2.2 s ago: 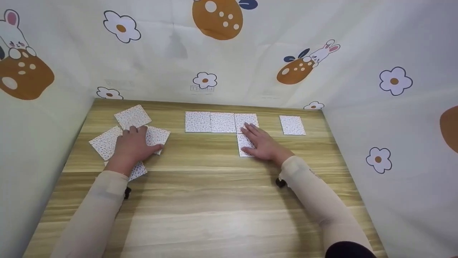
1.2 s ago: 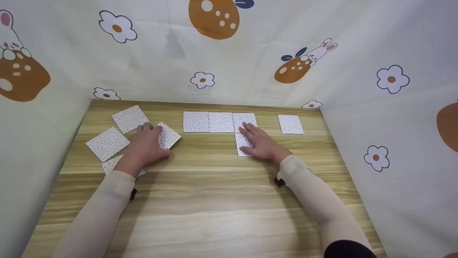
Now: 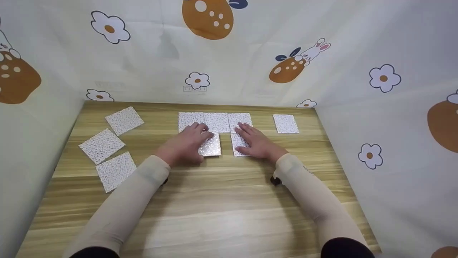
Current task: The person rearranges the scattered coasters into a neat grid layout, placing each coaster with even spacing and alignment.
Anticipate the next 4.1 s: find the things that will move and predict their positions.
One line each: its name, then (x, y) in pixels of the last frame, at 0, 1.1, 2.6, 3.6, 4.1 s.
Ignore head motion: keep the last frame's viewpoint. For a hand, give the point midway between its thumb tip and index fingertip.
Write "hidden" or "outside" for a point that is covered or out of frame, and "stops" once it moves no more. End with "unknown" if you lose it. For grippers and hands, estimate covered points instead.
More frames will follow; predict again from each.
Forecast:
white speckled square coaster: (208, 144) (219, 144) stops
left hand: (205, 149) (218, 151) (199, 144) (107, 139) (105, 146)

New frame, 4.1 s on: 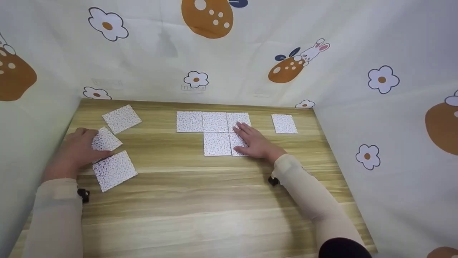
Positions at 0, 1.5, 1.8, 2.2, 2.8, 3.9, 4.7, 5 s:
white speckled square coaster: (99, 144) (112, 134) (128, 133) (147, 135) (174, 140) (190, 142) stops
left hand: (102, 144) (114, 137) (128, 136) (146, 139) (174, 142) (192, 145) stops

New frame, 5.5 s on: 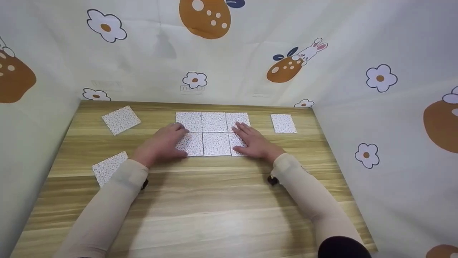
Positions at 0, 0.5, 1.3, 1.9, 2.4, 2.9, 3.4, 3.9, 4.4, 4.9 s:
white speckled square coaster: (114, 171) (114, 171) (115, 171) (116, 170) (126, 167) (153, 164) (177, 164) (188, 168) stops
left hand: (185, 145) (149, 151) (117, 174) (119, 173) (128, 170) (154, 166) (177, 167) (189, 172) stops

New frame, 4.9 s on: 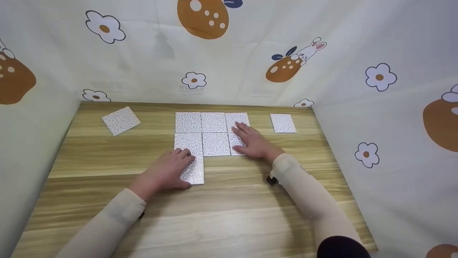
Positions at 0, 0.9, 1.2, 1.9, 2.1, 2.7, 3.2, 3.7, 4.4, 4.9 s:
white speckled square coaster: (121, 120) (121, 120) (121, 120) (121, 120) (121, 120) (122, 120) (127, 120) (148, 120) (189, 133) (208, 146)
left hand: (190, 174) (187, 165) (158, 139) (124, 120) (126, 119) (121, 122) (127, 123) (148, 124) (187, 137) (207, 150)

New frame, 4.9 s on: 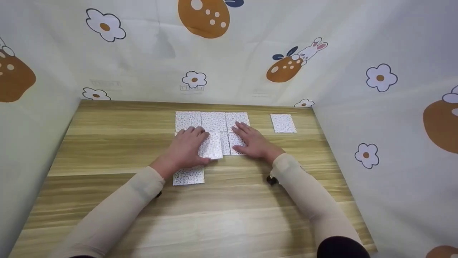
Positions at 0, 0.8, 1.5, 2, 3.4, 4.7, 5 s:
white speckled square coaster: (208, 145) (218, 160) (219, 169) stops
left hand: (207, 150) (218, 163) (219, 174) (218, 175) (211, 163) unknown

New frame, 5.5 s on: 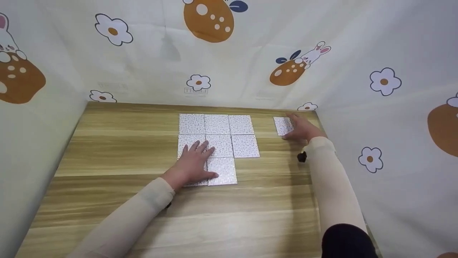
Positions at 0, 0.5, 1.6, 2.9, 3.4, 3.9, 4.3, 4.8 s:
white speckled square coaster: (286, 127) (284, 126) (272, 141) (252, 168) stops
right hand: (282, 128) (281, 130) (269, 144) (249, 169) unknown

